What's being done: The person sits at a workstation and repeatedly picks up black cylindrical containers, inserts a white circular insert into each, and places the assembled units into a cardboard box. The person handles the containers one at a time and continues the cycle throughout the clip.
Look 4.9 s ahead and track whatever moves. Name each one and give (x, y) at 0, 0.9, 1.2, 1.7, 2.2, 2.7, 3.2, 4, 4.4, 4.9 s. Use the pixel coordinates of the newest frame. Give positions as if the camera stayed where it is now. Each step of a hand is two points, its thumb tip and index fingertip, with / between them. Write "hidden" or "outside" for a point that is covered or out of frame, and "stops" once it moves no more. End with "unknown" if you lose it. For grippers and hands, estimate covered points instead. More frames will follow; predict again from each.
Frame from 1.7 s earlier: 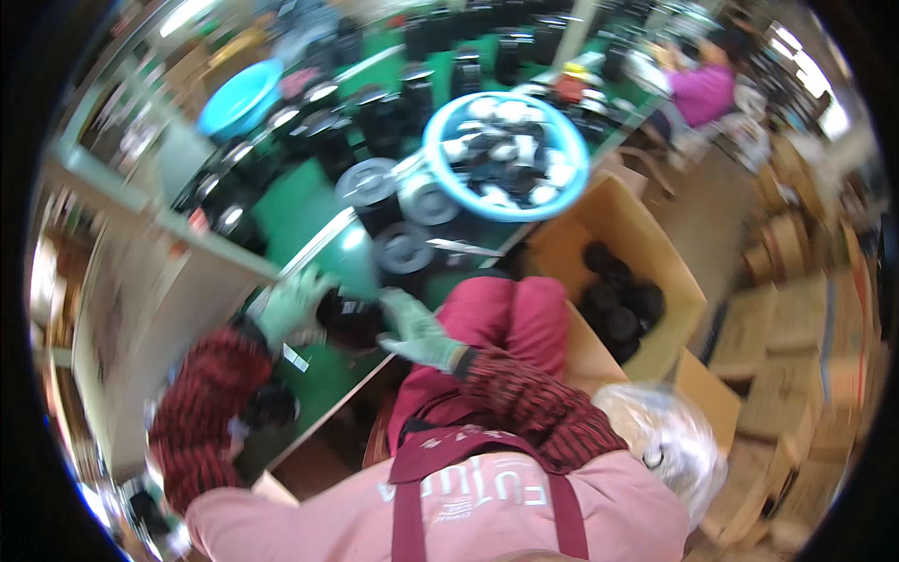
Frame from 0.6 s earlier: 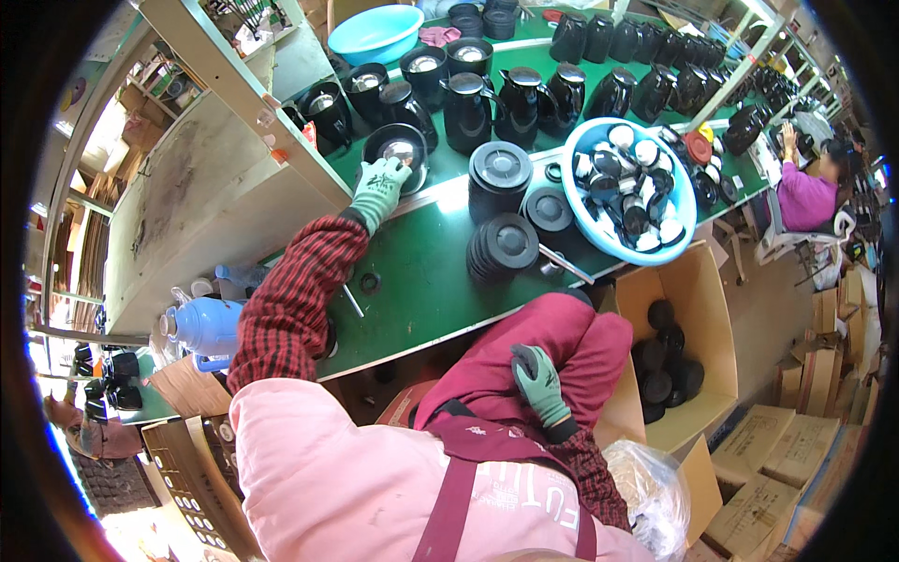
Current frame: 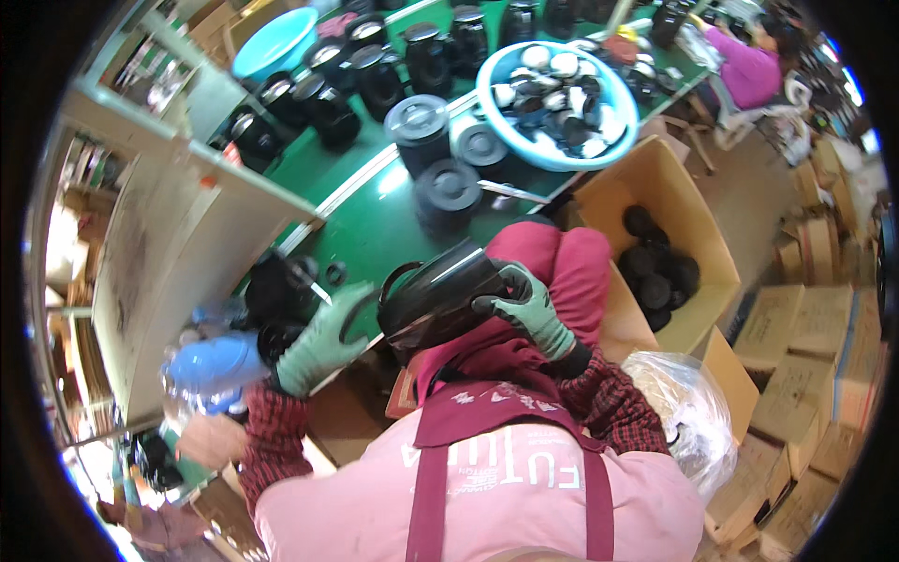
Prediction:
black thermos jug: (438, 295) (392, 310) (380, 305) (419, 296) (435, 306) (447, 307) (474, 305) (477, 312) stops
round black base cap: (448, 185) (448, 188) (428, 195) (484, 264) (504, 283) (529, 289) (548, 294) (545, 302) (551, 294) (574, 301)
left hand: (371, 338)/(376, 284) (407, 304)/(409, 283) (405, 306)/(406, 285) (408, 327)/(404, 296) (438, 329)/(437, 292) (384, 303)/(396, 291) (432, 316)/(426, 276) (442, 320)/(448, 274) (446, 303)/(447, 262) (435, 301)/(442, 278)
right hand: (479, 308)/(480, 284) (432, 193)/(466, 155) (395, 227)/(420, 168) (488, 294)/(484, 210) (496, 327)/(505, 236) (524, 280)/(512, 245) (534, 276)/(519, 248) (538, 288)/(523, 258) (550, 277)/(537, 243) (580, 317)/(574, 253)

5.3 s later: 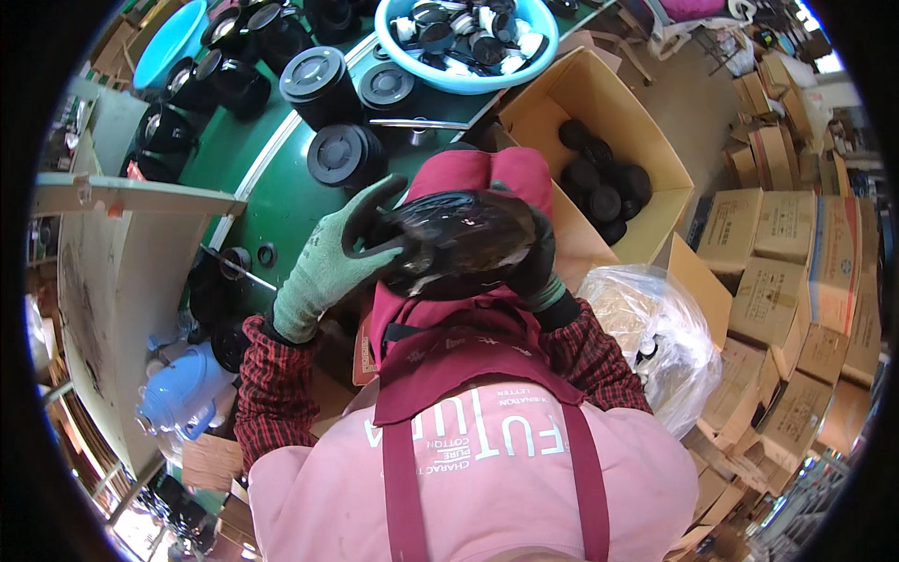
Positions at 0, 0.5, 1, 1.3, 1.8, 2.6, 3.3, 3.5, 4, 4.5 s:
black thermos jug: (457, 243) (486, 260) (479, 246) (494, 238) (475, 232) (498, 246) (488, 247) (491, 255) (481, 260) (471, 249)
round black base cap: (538, 246) (525, 228) (512, 211) (504, 200) (476, 221) (487, 237) (483, 233) (482, 237) (450, 233) (451, 235)
metal T-handle wrench: (419, 126) (419, 126) (419, 126) (419, 126) (416, 130) (500, 206) (502, 222) (488, 221) (441, 210) (453, 211)
left hand: (395, 250)/(394, 187) (492, 318)/(470, 269) (487, 306)/(433, 205) (469, 289)/(449, 209) (459, 263)/(445, 195) (479, 210)/(483, 198) (473, 139)/(470, 101) (457, 146)/(431, 112) (455, 208)/(430, 202) (431, 208)/(456, 192)
right hand: (516, 231)/(507, 193) (496, 250)/(482, 218) (543, 221)/(510, 198) (498, 210)/(492, 177) (445, 140)/(439, 120) (514, 193)/(500, 175) (482, 177)/(472, 156) (462, 168)/(451, 147) (399, 166)/(398, 163) (462, 211)/(487, 213)

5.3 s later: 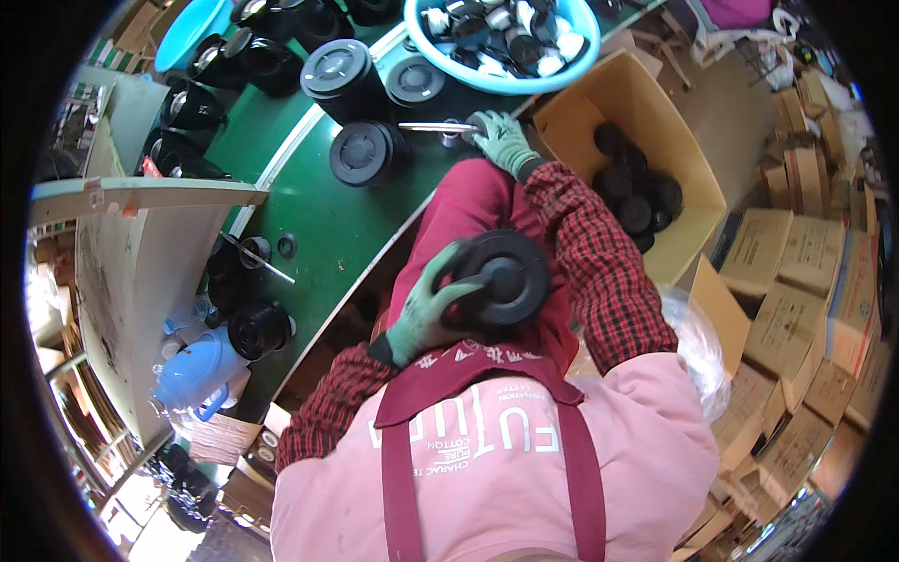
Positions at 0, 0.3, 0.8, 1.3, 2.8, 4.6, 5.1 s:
black thermos jug: (494, 288) (353, 245) (346, 230) (341, 231) (345, 217) (339, 217) (337, 219)
black and white stopper lid: hidden hidden hidden (545, 39) (331, 217) stops
left hand: (478, 327)/(472, 273) (314, 254)/(346, 225) (316, 232)/(339, 222) (289, 255)/(270, 244) (331, 252)/(334, 180) (331, 246)/(313, 185) (323, 253)/(324, 190)
right hand: (470, 137)/(471, 124) (407, 215)/(388, 179) (493, 64)/(508, 41) (531, 52)/(549, 26) (365, 229)/(370, 204) (360, 234)/(363, 202) (356, 233)/(361, 202)

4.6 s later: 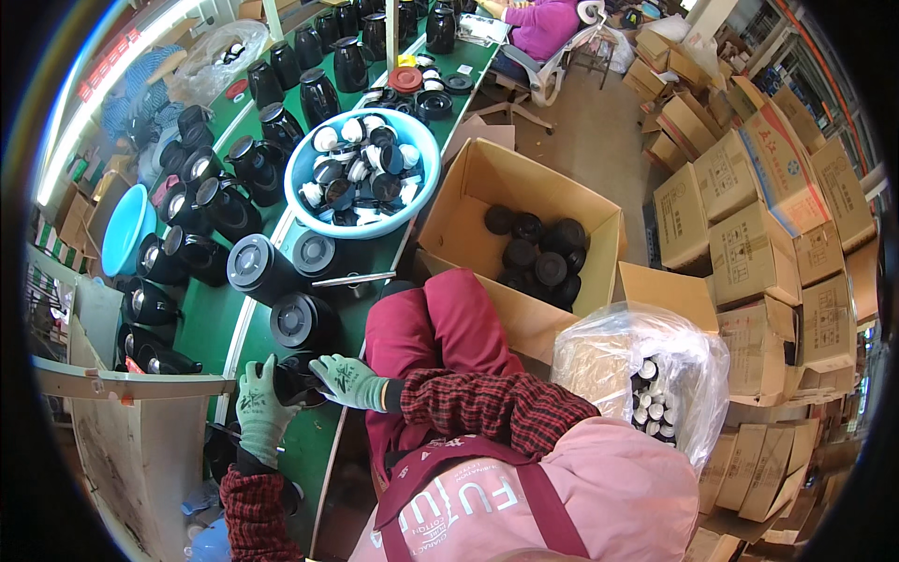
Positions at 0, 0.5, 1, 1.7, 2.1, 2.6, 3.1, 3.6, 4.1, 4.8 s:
left hand: (300, 405)/(268, 358) (296, 413)/(277, 360) (302, 374)/(265, 374) (298, 404)/(270, 355) (296, 399)/(262, 343) (297, 404)/(280, 366) (315, 401)/(284, 364) (318, 369)/(292, 354) (315, 366)/(284, 350) (320, 402)/(279, 366)
right hand: (322, 390)/(314, 363) (318, 390)/(313, 363) (320, 391)/(314, 363) (322, 391)/(314, 362) (322, 388)/(315, 363) (325, 390)/(318, 363) (336, 384)/(322, 362) (338, 401)/(326, 362) (339, 391)/(321, 354) (338, 413)/(326, 366)

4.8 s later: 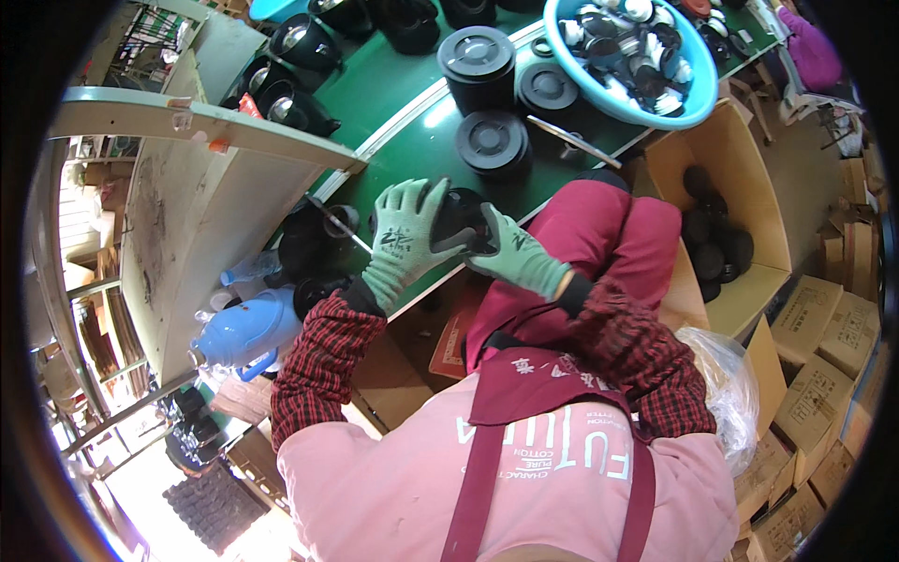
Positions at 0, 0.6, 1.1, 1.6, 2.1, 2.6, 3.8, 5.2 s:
black thermos jug: (458, 225) (376, 67) stops
black thermos jug: (299, 114) (299, 114) (281, 108) (377, 126) (467, 255) (508, 288) (430, 274) (501, 277)
round black base cap: (492, 138) (492, 138) (492, 138) (492, 138) (492, 138) (492, 138) (497, 131) (581, 253)
black and white stopper lid: (444, 221) (356, 40) (347, 43) stops
left hand: (463, 241)/(445, 179) (378, 40)/(355, 20) (313, 92)/(287, 103) (371, 103)/(357, 84) (399, 269)/(399, 226) (480, 293)/(485, 259) (451, 283)/(443, 255) (468, 308)/(473, 270)
right hand: (470, 259)/(486, 205) (486, 208)/(482, 158) (493, 207)/(482, 156) (480, 202)/(474, 150) (502, 288)/(488, 251) (585, 300)/(579, 279) (474, 159)/(507, 90) (586, 272)/(579, 205)

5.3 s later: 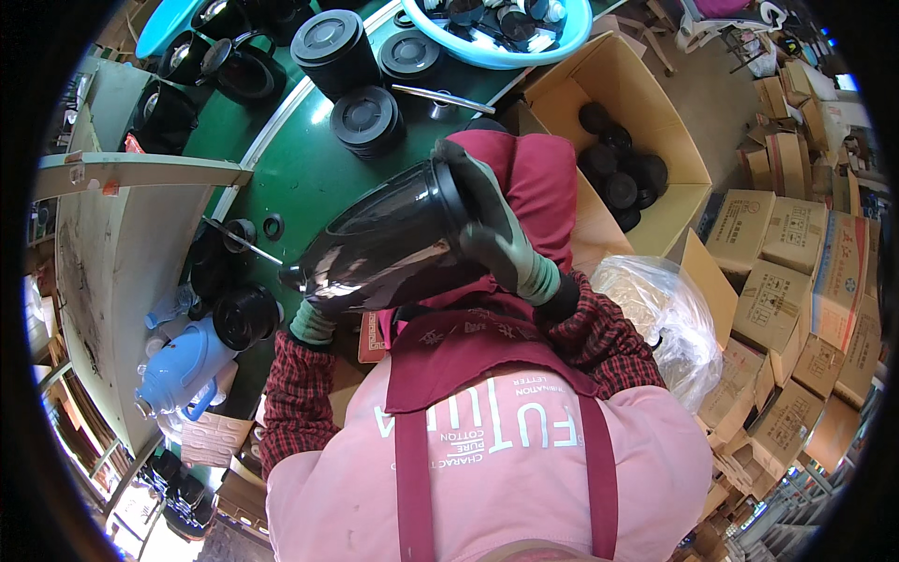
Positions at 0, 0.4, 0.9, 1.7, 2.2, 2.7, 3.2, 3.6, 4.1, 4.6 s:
black thermos jug: (382, 244) (385, 224) (394, 236) (435, 253) (428, 246) (423, 238) (446, 219) (486, 232) (495, 244) (512, 218)
round black base cap: (455, 205) (461, 177) (481, 196) (500, 218) (508, 214) (510, 217) hidden hidden hidden (527, 197)
left hand: (379, 286)/(375, 243) (376, 266)/(371, 220) (359, 264)/(354, 216) (374, 256)/(374, 205) (387, 257)/(385, 202) (377, 260)/(365, 186) (411, 220)/(413, 169) (466, 295)/(466, 154) (492, 305)/(487, 255) (510, 254)/(516, 191)
right hand: (459, 239)/(446, 149) (490, 218)/(441, 125) (479, 201)/(464, 139) (480, 201)/(459, 175) (490, 185)/(475, 151) (491, 208)/(471, 168) (510, 186)/(481, 175) (481, 244)/(480, 197) (498, 251)/(506, 196) (515, 176)/(518, 157)

